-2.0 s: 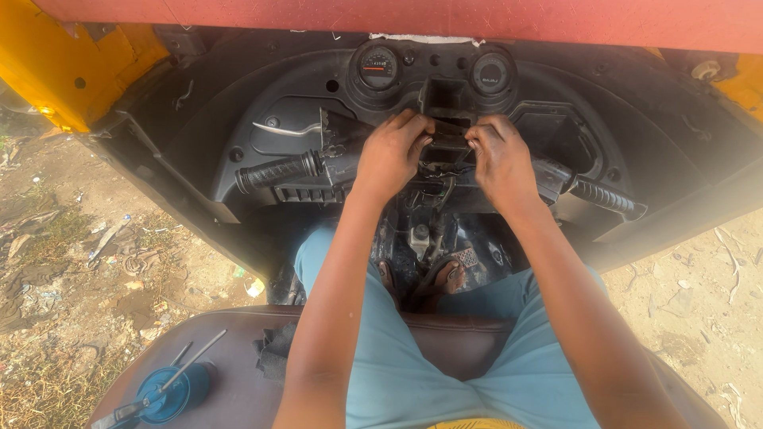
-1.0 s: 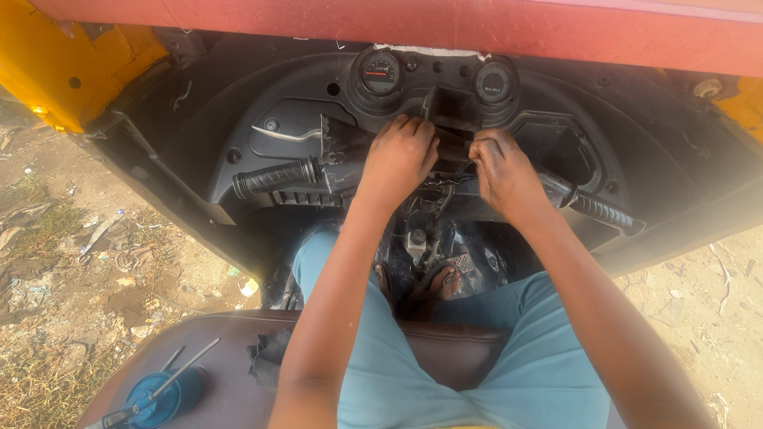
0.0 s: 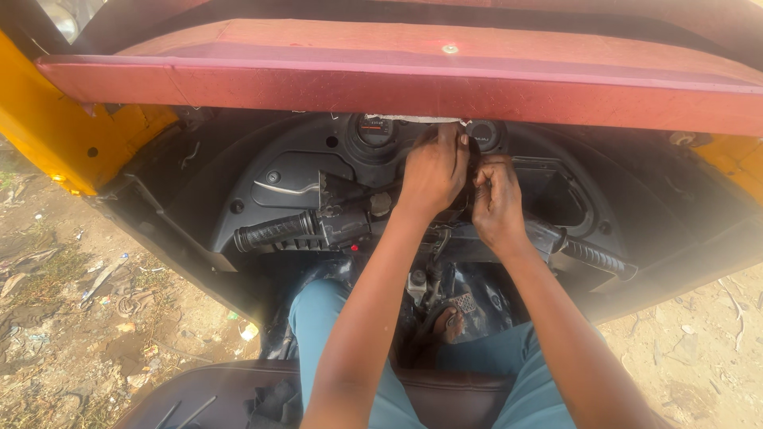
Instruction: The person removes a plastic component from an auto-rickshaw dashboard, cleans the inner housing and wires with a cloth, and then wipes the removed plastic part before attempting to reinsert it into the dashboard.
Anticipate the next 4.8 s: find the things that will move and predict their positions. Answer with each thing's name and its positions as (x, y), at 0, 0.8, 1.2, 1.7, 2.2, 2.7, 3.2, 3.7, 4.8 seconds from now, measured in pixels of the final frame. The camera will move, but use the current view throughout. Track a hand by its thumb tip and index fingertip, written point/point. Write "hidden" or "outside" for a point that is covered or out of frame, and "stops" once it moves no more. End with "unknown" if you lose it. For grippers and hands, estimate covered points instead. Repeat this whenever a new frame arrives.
black plastic handlebar cover: (466, 179) (510, 242) (487, 270) (489, 286) (503, 303) (494, 298) (489, 295) stops
left hand: (464, 139)/(456, 135) (502, 182)/(487, 183) (482, 196)/(468, 202) (474, 194)/(475, 208) (456, 269)/(458, 264) (446, 254)/(451, 262) (444, 247)/(453, 255) (457, 255)/(450, 240) (454, 250)/(450, 244)
right hand: (480, 179)/(482, 179) (513, 237)/(520, 216) (502, 265)/(505, 239) (509, 252)/(510, 241) (520, 248)/(518, 238) (512, 241)/(512, 233) (503, 236)/(503, 226) stops

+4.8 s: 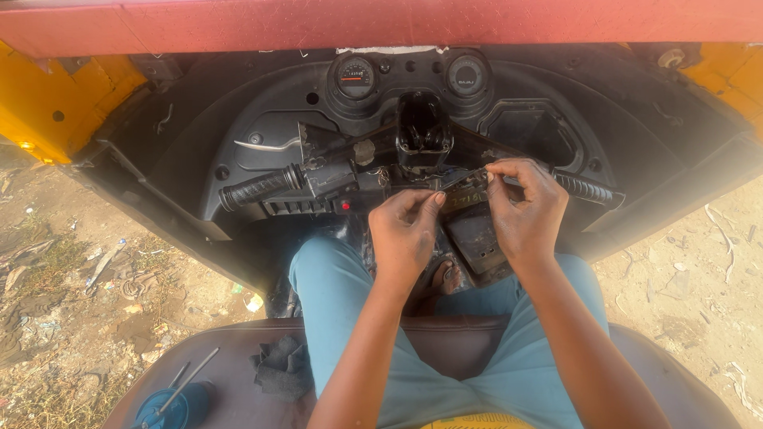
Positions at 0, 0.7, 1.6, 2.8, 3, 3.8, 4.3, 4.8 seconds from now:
black plastic handlebar cover: (476, 231) (451, 250) (62, 326) (326, 184) (379, 188) (406, 197) (405, 178) (391, 161)
dark grey cloth: (281, 366) (281, 366) (281, 366) (351, 202) (400, 201) (451, 217) (441, 214) (436, 185)
left hand: (441, 195)/(437, 191) (402, 216)/(406, 207) (11, 353)/(26, 326) (309, 195)/(299, 174) (362, 197)/(356, 174) (384, 189)/(385, 171) (377, 165)/(385, 150) (361, 158)/(356, 143)
right hand: (493, 176)/(493, 167) (460, 194)/(459, 187) (277, 341)/(281, 328) (362, 231)/(357, 214) (406, 215)/(402, 197) (472, 224)/(470, 213) (480, 217)/(465, 215) (436, 208)/(431, 206)

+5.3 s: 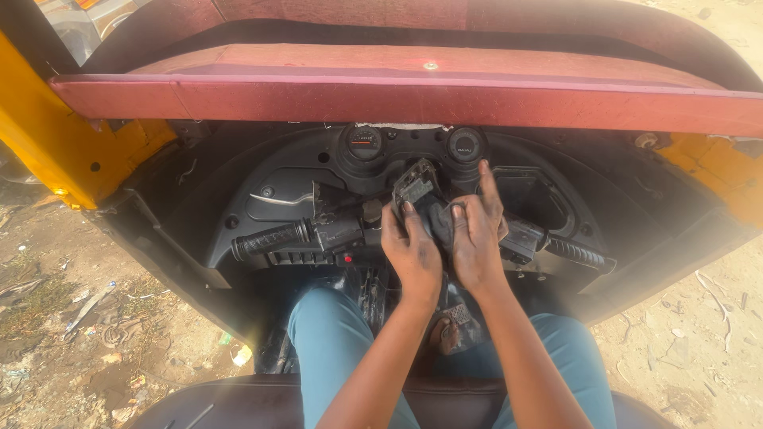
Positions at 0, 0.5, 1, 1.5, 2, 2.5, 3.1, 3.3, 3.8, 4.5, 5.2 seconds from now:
black plastic handlebar cover: (427, 207) (445, 205) (449, 212) (463, 225) (459, 232) (467, 242) (478, 256) (479, 257) (461, 249) (451, 241) (455, 220)
dark grey cloth: (446, 224) (476, 242) (452, 224) (465, 249) (471, 221) (488, 223) (505, 246) (506, 249) (511, 257) (500, 256) (498, 268)
left hand: (406, 207)/(415, 205) (419, 196)/(428, 197) (430, 194)/(440, 194) (437, 204)/(446, 194) (445, 211)/(449, 198) (448, 220)/(452, 205) (460, 228)/(468, 214) (462, 228)/(470, 215) (431, 213)/(445, 211) (420, 206)/(431, 199) (411, 193)/(432, 191)
right hand: (458, 209)/(456, 211) (472, 260)/(476, 242) (447, 238)/(449, 226) (458, 253)/(473, 237) (463, 227)/(472, 214) (475, 221)/(509, 204) (489, 229)/(490, 217) (490, 228)/(490, 218) (522, 239)/(518, 238) (489, 252)/(485, 235) (493, 260)/(515, 239)

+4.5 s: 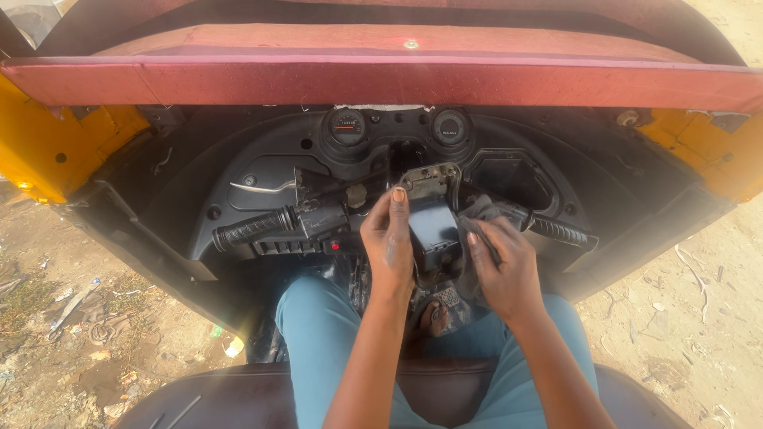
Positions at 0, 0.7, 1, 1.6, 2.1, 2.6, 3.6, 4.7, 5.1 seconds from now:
black plastic handlebar cover: (432, 225) (435, 204) (431, 200) (427, 173) (434, 187) (412, 174) (416, 175) (434, 183) (421, 174)
dark grey cloth: (479, 238) (478, 250) (458, 266) (450, 254) (448, 264) (490, 264) (442, 255) (446, 261) (448, 277)
left hand: (399, 191)/(411, 184) (390, 178)/(411, 175) (385, 179)/(403, 172) (391, 139)/(403, 133) (400, 152)/(415, 147) (360, 138)/(386, 143) (376, 146)/(394, 141) (392, 161)/(412, 154) (372, 151)/(394, 149)
right hand: (469, 236)/(465, 219) (473, 243)/(494, 221) (474, 262)/(472, 240) (462, 241)/(447, 216) (467, 254)/(450, 224) (512, 248)/(519, 231) (458, 217)/(457, 207) (460, 225)/(481, 221) (474, 213)/(476, 210)

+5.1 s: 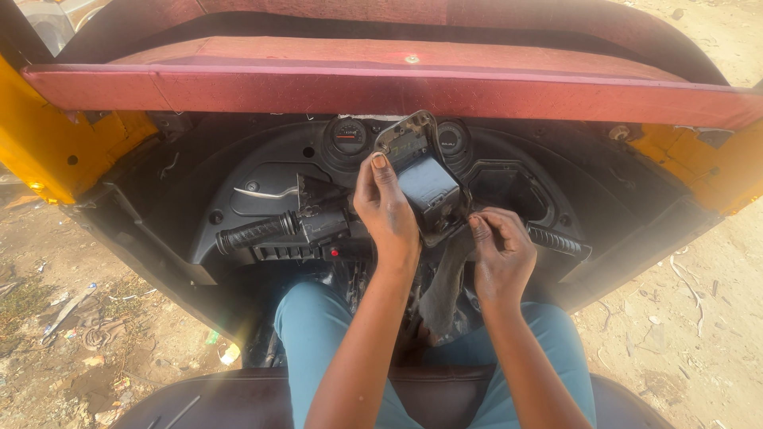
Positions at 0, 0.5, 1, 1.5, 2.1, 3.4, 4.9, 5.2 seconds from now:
black plastic handlebar cover: (423, 179) (415, 173) (414, 178) (410, 170) (436, 185) (414, 182) (428, 198) (420, 189)
dark grey cloth: (447, 280) (433, 257) (439, 282) (438, 248) (452, 272) (435, 275) (459, 291) (450, 278)
left hand: (377, 156)/(398, 155) (376, 157)/(388, 148) (376, 161)/(391, 151) (368, 157)/(384, 149) (395, 166)/(409, 152) (377, 171)/(391, 170) (394, 172)/(412, 175) (386, 175)/(401, 169)
right hand: (474, 218)/(475, 215) (454, 218)/(458, 211) (457, 211)/(477, 211) (457, 216)/(459, 204) (462, 212)/(451, 209) (454, 230)/(450, 212) (460, 235)/(468, 229) (452, 230)/(454, 218)

